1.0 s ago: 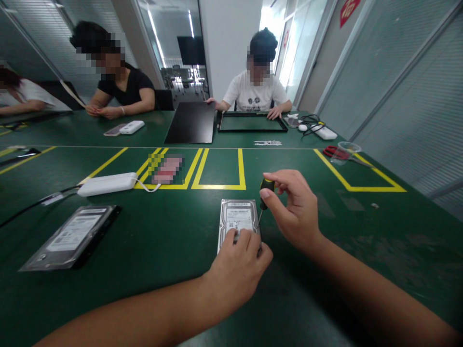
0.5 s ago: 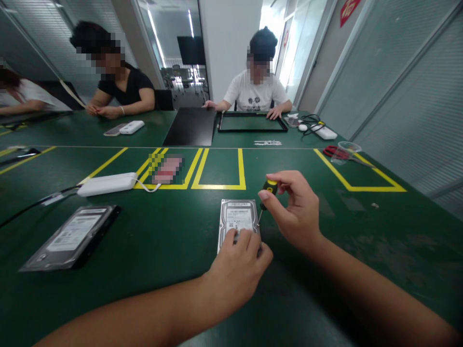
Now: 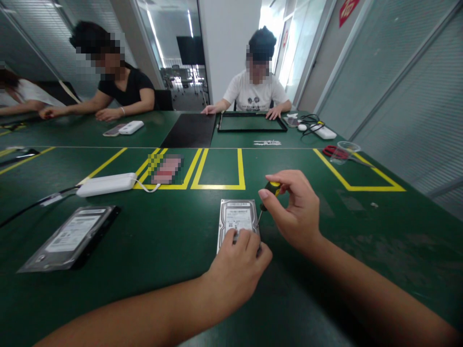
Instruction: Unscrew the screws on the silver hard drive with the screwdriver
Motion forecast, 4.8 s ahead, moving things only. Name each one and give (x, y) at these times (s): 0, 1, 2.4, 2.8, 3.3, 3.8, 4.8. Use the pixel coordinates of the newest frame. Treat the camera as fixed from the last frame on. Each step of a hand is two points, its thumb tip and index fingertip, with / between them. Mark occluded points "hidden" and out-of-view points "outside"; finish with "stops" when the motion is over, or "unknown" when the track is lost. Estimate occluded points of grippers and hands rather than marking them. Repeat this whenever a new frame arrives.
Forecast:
right hand: (266, 191)/(267, 181) (272, 190)/(267, 181) (272, 190)/(272, 185) (279, 188)/(271, 183) (273, 188)/(269, 183) (268, 189)/(269, 184) (269, 189)/(271, 184)

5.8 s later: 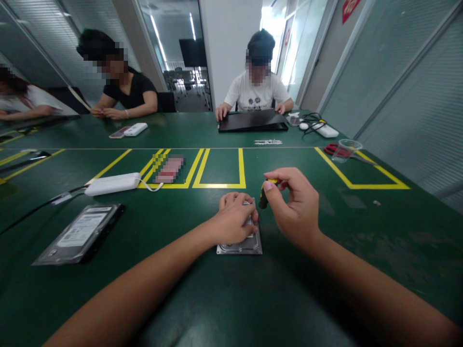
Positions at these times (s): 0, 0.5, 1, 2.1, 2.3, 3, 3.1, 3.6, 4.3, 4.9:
black and yellow screwdriver: (266, 193) (266, 193) (265, 194) (266, 194) (266, 194) (269, 195) (268, 196) (270, 191) (281, 182) (285, 197)
left hand: (254, 228)/(254, 221) (255, 228)/(255, 221) (254, 228)/(255, 222) (255, 229)/(253, 216) (255, 229)/(253, 216) (255, 230)/(252, 209) (255, 230)/(251, 209) (255, 231)/(247, 214) stops
right hand: (269, 184)/(266, 180) (264, 186)/(265, 180) (269, 185)/(267, 180) (267, 185)/(268, 181) (266, 186)/(268, 181) (257, 200)/(254, 199) (256, 200)/(253, 201) (258, 195)/(254, 201) (266, 180)/(265, 175) (264, 197)/(269, 184)

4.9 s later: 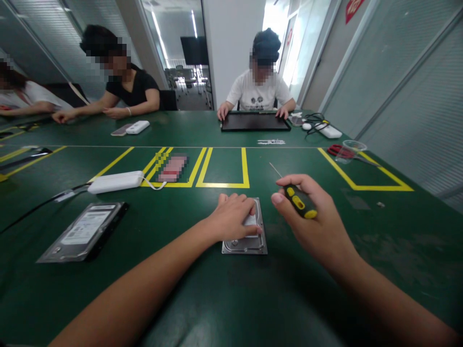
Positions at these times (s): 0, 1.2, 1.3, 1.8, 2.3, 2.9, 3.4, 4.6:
black and yellow screwdriver: (295, 198) (281, 203) (280, 203) (281, 209) (282, 209) (282, 211) (282, 211) (284, 221)
left hand: (262, 231)/(251, 216) (260, 229)/(246, 218) (260, 228)/(247, 221) (229, 214)/(231, 209) (244, 237)/(241, 222) (241, 238)/(240, 224) stops
right hand: (274, 198)/(278, 185) (280, 217)/(279, 213) (280, 216)/(279, 213) (281, 217)/(280, 211) (281, 216)/(280, 211) (281, 217)/(280, 212) (276, 213)/(281, 209) (388, 212)/(394, 216)

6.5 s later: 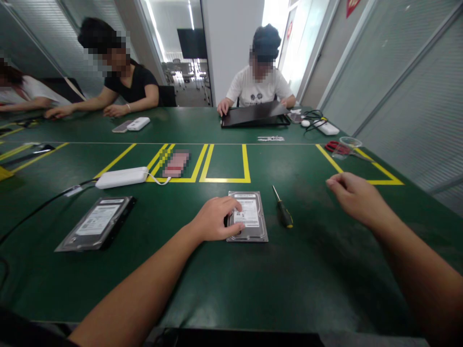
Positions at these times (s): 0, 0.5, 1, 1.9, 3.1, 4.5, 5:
small silver screw: hidden (260, 199) (248, 217) (241, 212) (240, 204) hidden hidden
left hand: (242, 224)/(240, 213) (236, 210)/(237, 210) (247, 222)/(250, 216) (239, 215)/(242, 217) (235, 206)/(238, 206) (232, 226)/(232, 229) (232, 227)/(232, 230)
right hand: (328, 182)/(330, 188) (262, 198)/(263, 207) (253, 216)/(251, 222) (243, 239)/(243, 220) (243, 233)/(243, 212) (247, 230)/(244, 210) (247, 230)/(244, 211)

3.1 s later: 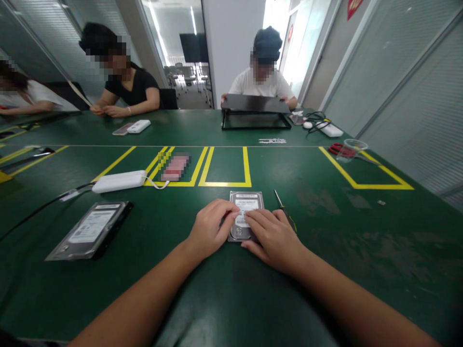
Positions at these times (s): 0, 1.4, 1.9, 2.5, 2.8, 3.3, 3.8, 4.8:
black and yellow screwdriver: (285, 211) (285, 211) (285, 211) (285, 211) (285, 211) (279, 203) (283, 212) (298, 191)
left hand: (235, 214)/(238, 214) (231, 235)/(231, 239) (231, 237)/(231, 240) (230, 237)/(230, 240) (230, 239)/(231, 239) (229, 241)/(231, 239) (230, 243)/(229, 240) (229, 247)/(229, 239)
right hand: (244, 243)/(244, 220) (247, 240)/(244, 218) (247, 240)/(244, 218) (247, 240)/(245, 219) (250, 237)/(248, 219) (280, 216)/(283, 212) (283, 220)/(292, 224) (300, 190)/(301, 184)

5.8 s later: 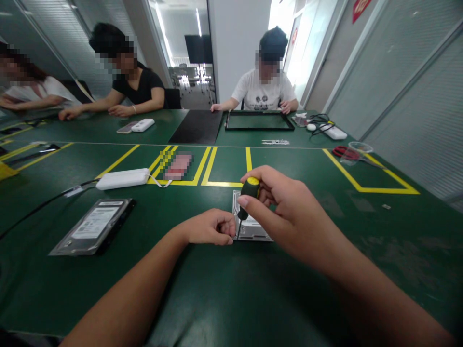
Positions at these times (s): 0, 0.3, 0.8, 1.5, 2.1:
black and yellow screwdriver: (247, 199) (247, 199) (241, 204) (240, 205) (238, 206)
right hand: (243, 198)/(246, 193) (244, 198)/(245, 194) (238, 204)/(238, 198) (236, 210)/(240, 205) (238, 215)/(233, 197)

